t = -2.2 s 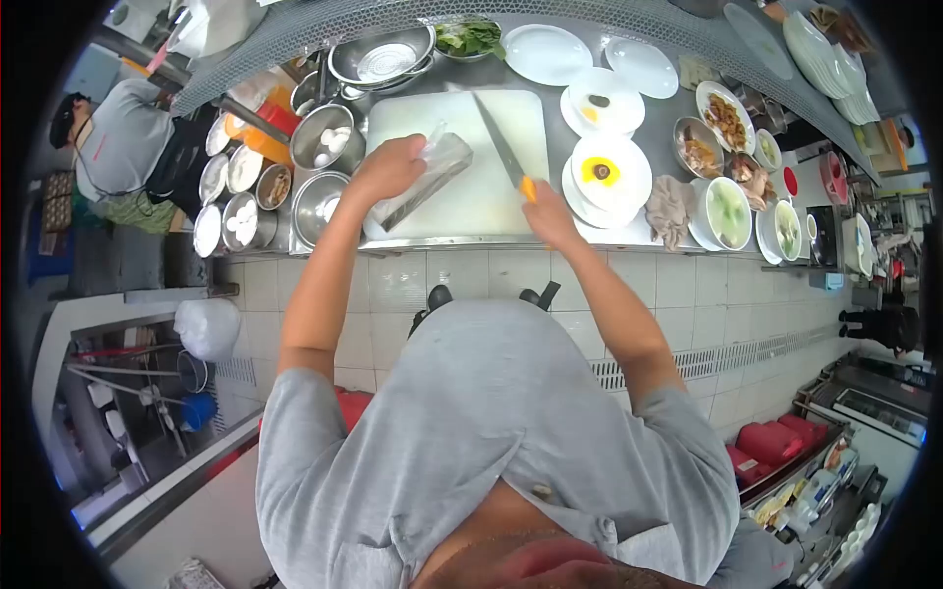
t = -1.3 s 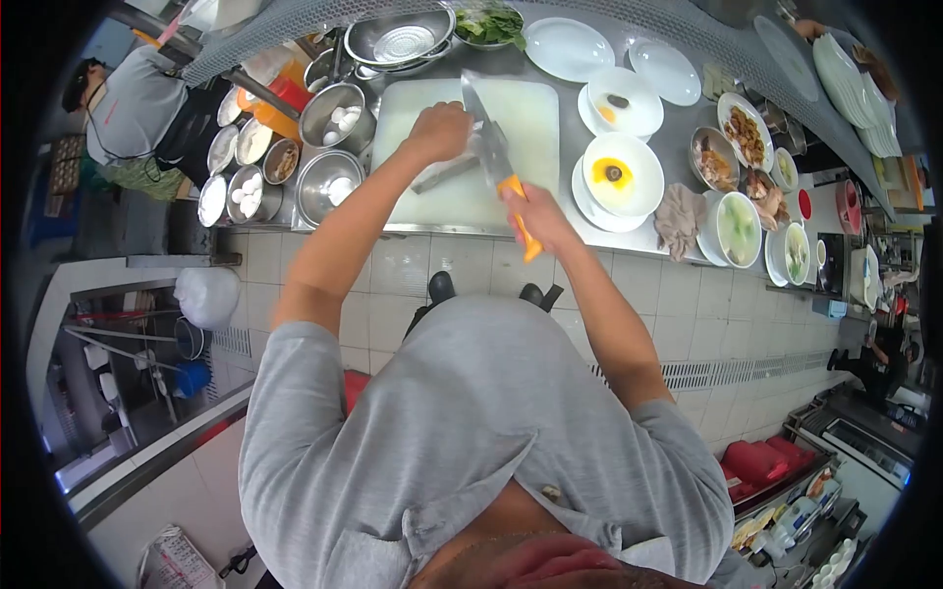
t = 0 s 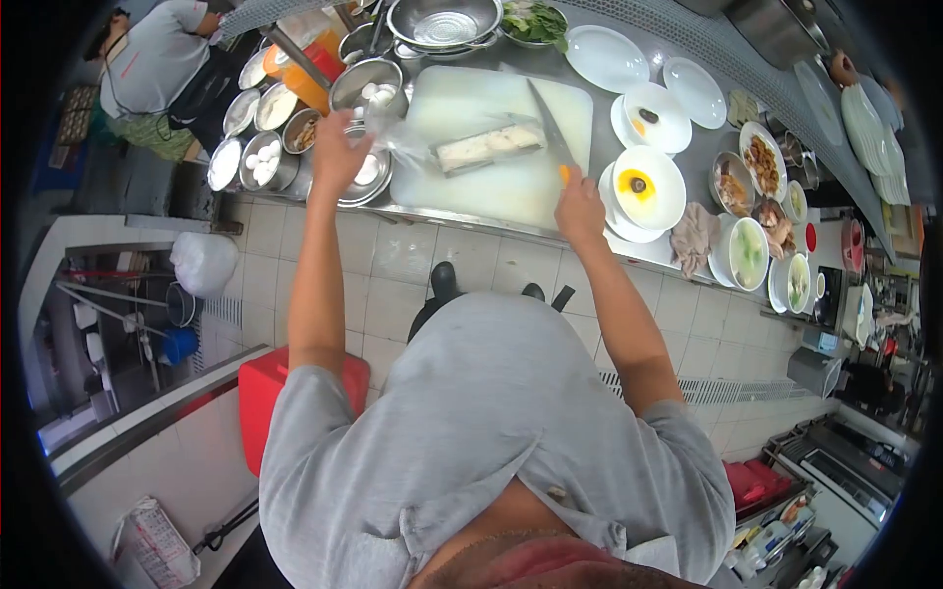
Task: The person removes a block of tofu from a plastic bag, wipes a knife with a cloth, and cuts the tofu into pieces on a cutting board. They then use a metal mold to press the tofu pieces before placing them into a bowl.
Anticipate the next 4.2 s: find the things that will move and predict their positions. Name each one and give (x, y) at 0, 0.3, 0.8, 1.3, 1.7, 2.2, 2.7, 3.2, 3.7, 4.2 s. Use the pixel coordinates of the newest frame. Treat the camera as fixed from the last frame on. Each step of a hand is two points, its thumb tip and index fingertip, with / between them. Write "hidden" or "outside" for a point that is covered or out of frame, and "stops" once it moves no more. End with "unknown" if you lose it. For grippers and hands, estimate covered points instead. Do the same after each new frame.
large knife with orange handle: (557, 144) (548, 125) (554, 138) stops
long metal mold filled with tofu: (488, 147) (492, 143) (491, 146) (497, 154) (497, 177) (476, 206) (481, 210) (485, 200) (461, 146) (463, 125)
clear plastic bag: (415, 149) (402, 146) (479, 146) (491, 157) (490, 180) (471, 206) (472, 212) (472, 206) (485, 206) (494, 252)
left hand: (371, 131)/(355, 115) (482, 146)/(471, 130) (493, 150)/(471, 140) (505, 177)/(480, 154) (497, 190)/(481, 169) (477, 201)/(458, 192) (479, 206)/(471, 196) (478, 198)/(473, 187) (460, 137)/(447, 141) (478, 126)/(448, 112)
right hand: (564, 193)/(579, 170) (542, 151)/(554, 140) (536, 153)/(535, 157) (554, 147)/(555, 154) (555, 149)/(549, 163) (531, 168)/(529, 179) (543, 163)/(538, 174) (535, 154)/(534, 162) (534, 224)/(545, 228) (558, 257)/(578, 259)

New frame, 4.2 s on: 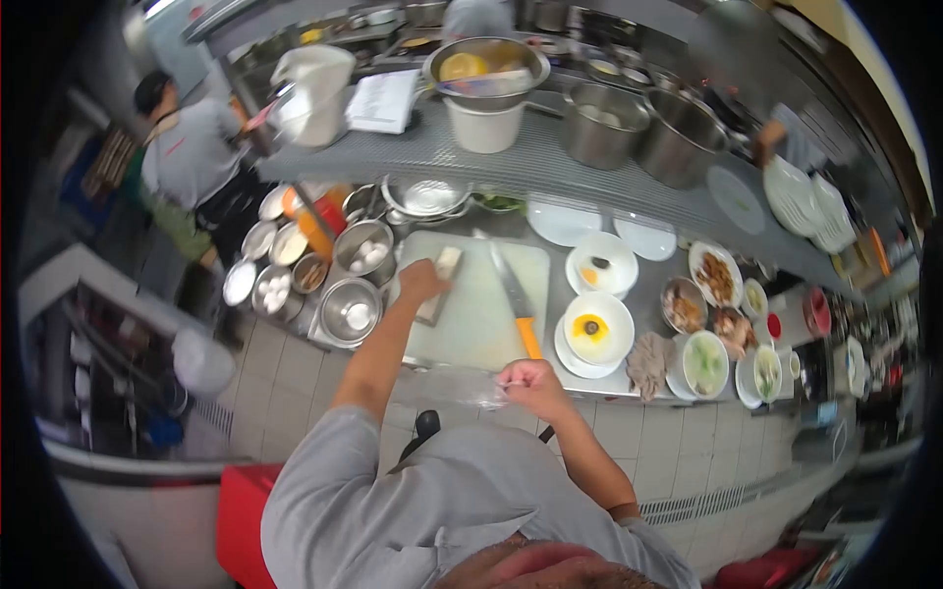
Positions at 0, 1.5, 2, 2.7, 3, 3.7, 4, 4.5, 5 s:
clear plastic bag: (454, 389) (175, 340) (166, 300) (206, 272) (274, 263) hidden hidden hidden hidden
left hand: (451, 287)/(428, 274) (178, 342)/(177, 332) (165, 302)/(169, 297) (176, 290)/(182, 293) (195, 327)/(198, 329) (217, 351)/(221, 357) (216, 353)/(219, 360) (194, 349)/(196, 353) (171, 307)/(181, 303)
right hand: (505, 392)/(522, 392) (175, 345)/(173, 324) (165, 304)/(166, 294) (207, 275)/(208, 275) (272, 260)/(274, 260) (296, 240)/(299, 240) (294, 246)/(298, 247) (277, 326)/(282, 329) (225, 364)/(230, 370)

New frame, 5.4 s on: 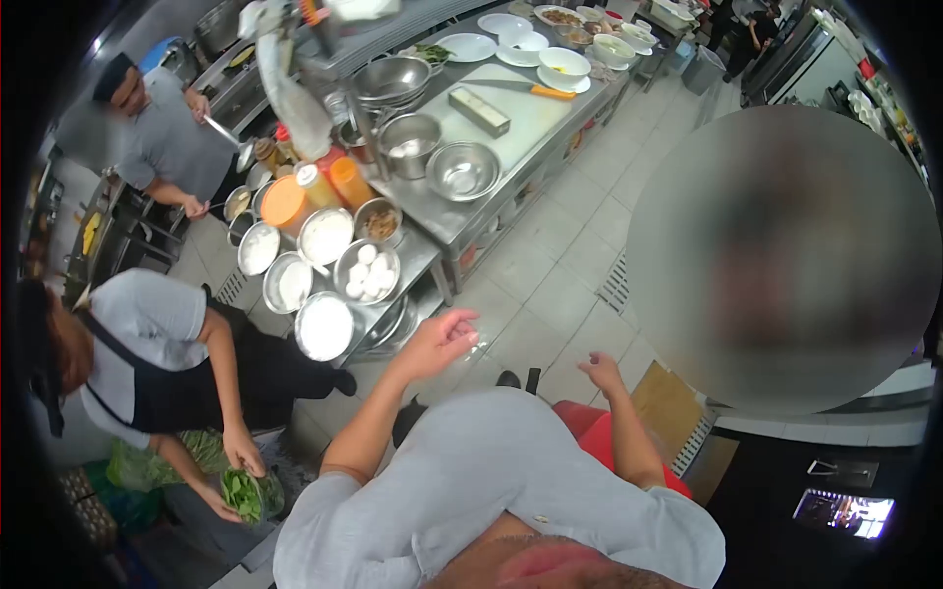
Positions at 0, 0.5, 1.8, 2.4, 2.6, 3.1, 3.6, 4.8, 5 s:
large knife with orange handle: (520, 87) (520, 87) (513, 90) (582, 69) (594, 78) (609, 101) (588, 83) (551, 74) (553, 80)
beige wiping cloth: (601, 68) (601, 68) (606, 66) (595, 60) (587, 65) (604, 20) (583, 68) (592, 64) (592, 64)
left hand: (470, 336)/(472, 316) (545, 156)/(545, 149) (548, 88)/(526, 93) (618, 81)/(602, 75) (634, 94)/(618, 88) (654, 118)/(636, 113) (627, 94)/(611, 92) (495, 104)/(463, 105) (491, 108)/(470, 99)
right hand: (577, 359)/(587, 357) (602, 179)/(606, 177) (609, 60)/(599, 61) (597, 60)/(583, 62) (583, 58)/(572, 60) (605, 9)/(598, 6) (588, 75)/(582, 68) (563, 72)/(566, 79) (565, 81)/(569, 87)

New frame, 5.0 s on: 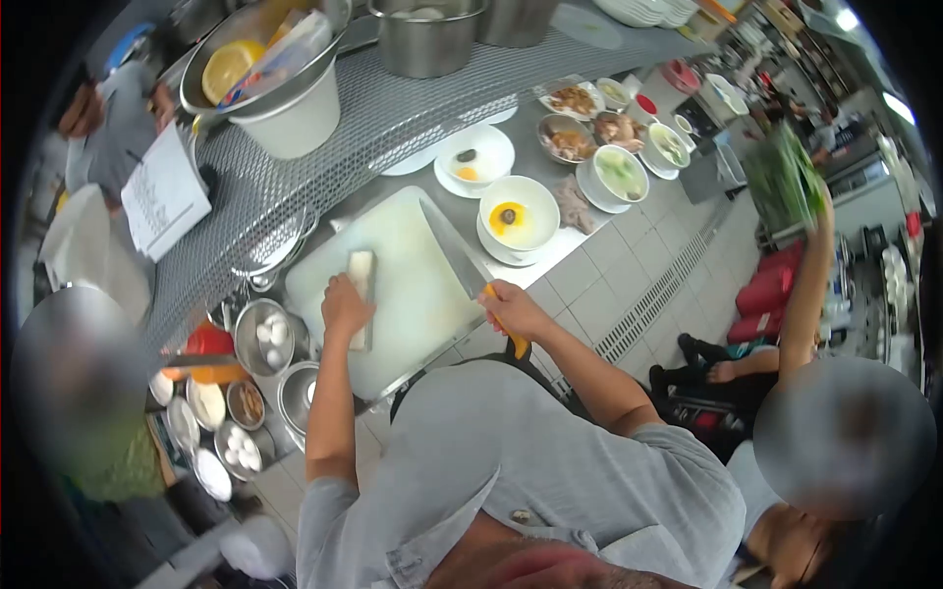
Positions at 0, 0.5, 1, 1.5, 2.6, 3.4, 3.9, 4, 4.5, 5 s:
large knife with orange handle: (471, 277) (499, 286) (464, 301) (445, 306) (429, 288) (415, 286) (429, 276) (432, 276) (448, 284) (459, 280)
long metal mold filled with tofu: (361, 299) (386, 303) (381, 295) (402, 282) (405, 278) stops
left hand: (370, 305)/(348, 282) (360, 325)/(356, 283) (342, 308)/(336, 299) (351, 276)/(362, 272) (353, 268)/(361, 262) (352, 267)/(361, 262) (354, 272)/(364, 264) (356, 273)/(365, 265) (353, 271)/(361, 263) (382, 279)/(385, 268)
right hand: (480, 296)/(486, 304) (506, 304)/(501, 278) (502, 319)/(469, 289) (486, 325)/(452, 297) (477, 310)/(443, 285) (468, 305)/(433, 281) (463, 286)/(431, 264) (466, 288)/(434, 265) (491, 291)/(465, 275) (496, 287)/(469, 270)

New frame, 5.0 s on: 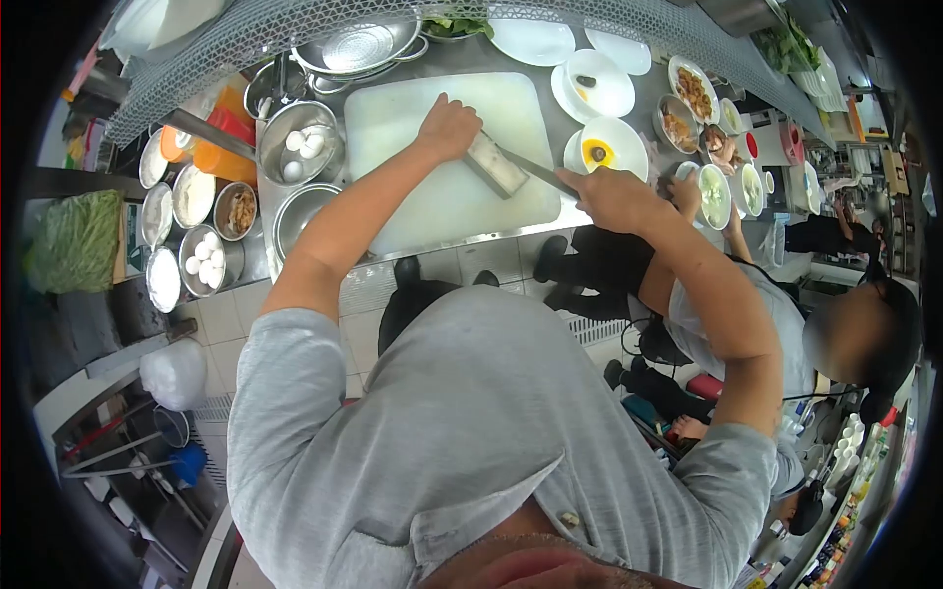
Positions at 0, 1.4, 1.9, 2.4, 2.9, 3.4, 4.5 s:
large knife with orange handle: (551, 178) (574, 185) (568, 186) (565, 183) (556, 153) (562, 149) (524, 205)
long metal mold filled with tofu: (488, 156) (470, 171) (470, 171) (469, 170) (469, 168) (466, 171) (483, 181)
left hand: (459, 139)/(466, 131) (463, 203)/(444, 172) unknown
right hand: (585, 205)/(566, 174) (609, 234)/(591, 184) (612, 232)/(586, 185) (610, 232)/(584, 185) (598, 168)/(574, 161) (606, 158)/(565, 150) (550, 262)/(543, 214)

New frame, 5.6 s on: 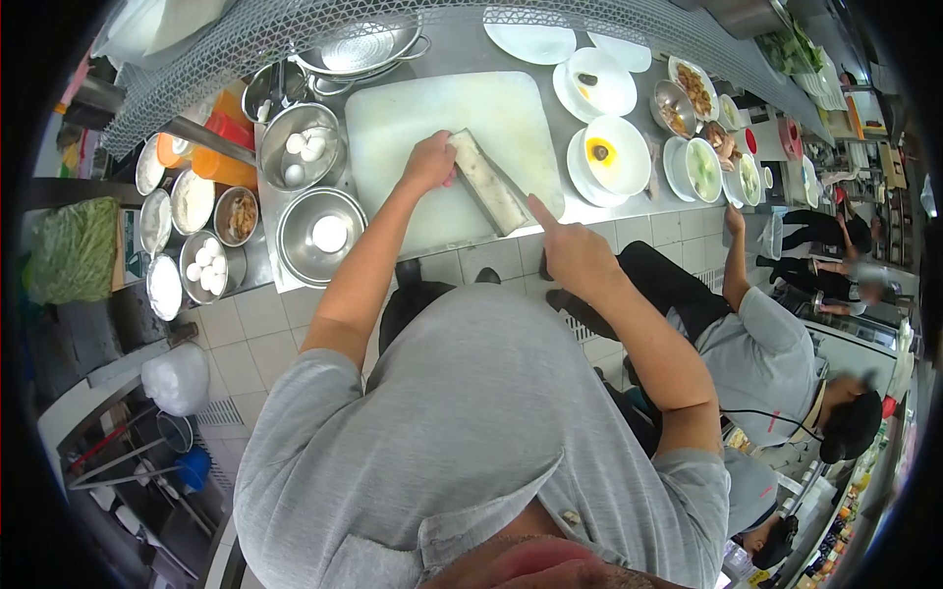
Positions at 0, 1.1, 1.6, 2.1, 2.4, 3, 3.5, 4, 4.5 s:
large knife with orange handle: (523, 197) (562, 231) (575, 229) (587, 231) (623, 226) (599, 233) (595, 232) (589, 194) (593, 198)
long metal mold filled with tofu: (488, 181) (487, 179) (490, 174) (473, 166) (461, 154) (480, 192) stops
left hand: (448, 149)/(453, 142) (449, 144)/(456, 142) (449, 138)/(457, 139) (430, 135)/(437, 137) (413, 148)/(410, 139) (468, 223)/(448, 192) stops
right hand: (559, 248)/(541, 200) (595, 263)/(575, 221) (613, 264)/(595, 230) (628, 253)/(601, 230) (649, 260)/(636, 212) (619, 268)/(608, 219) (621, 274)/(607, 224) (625, 215)/(610, 205) (644, 230)/(614, 201)

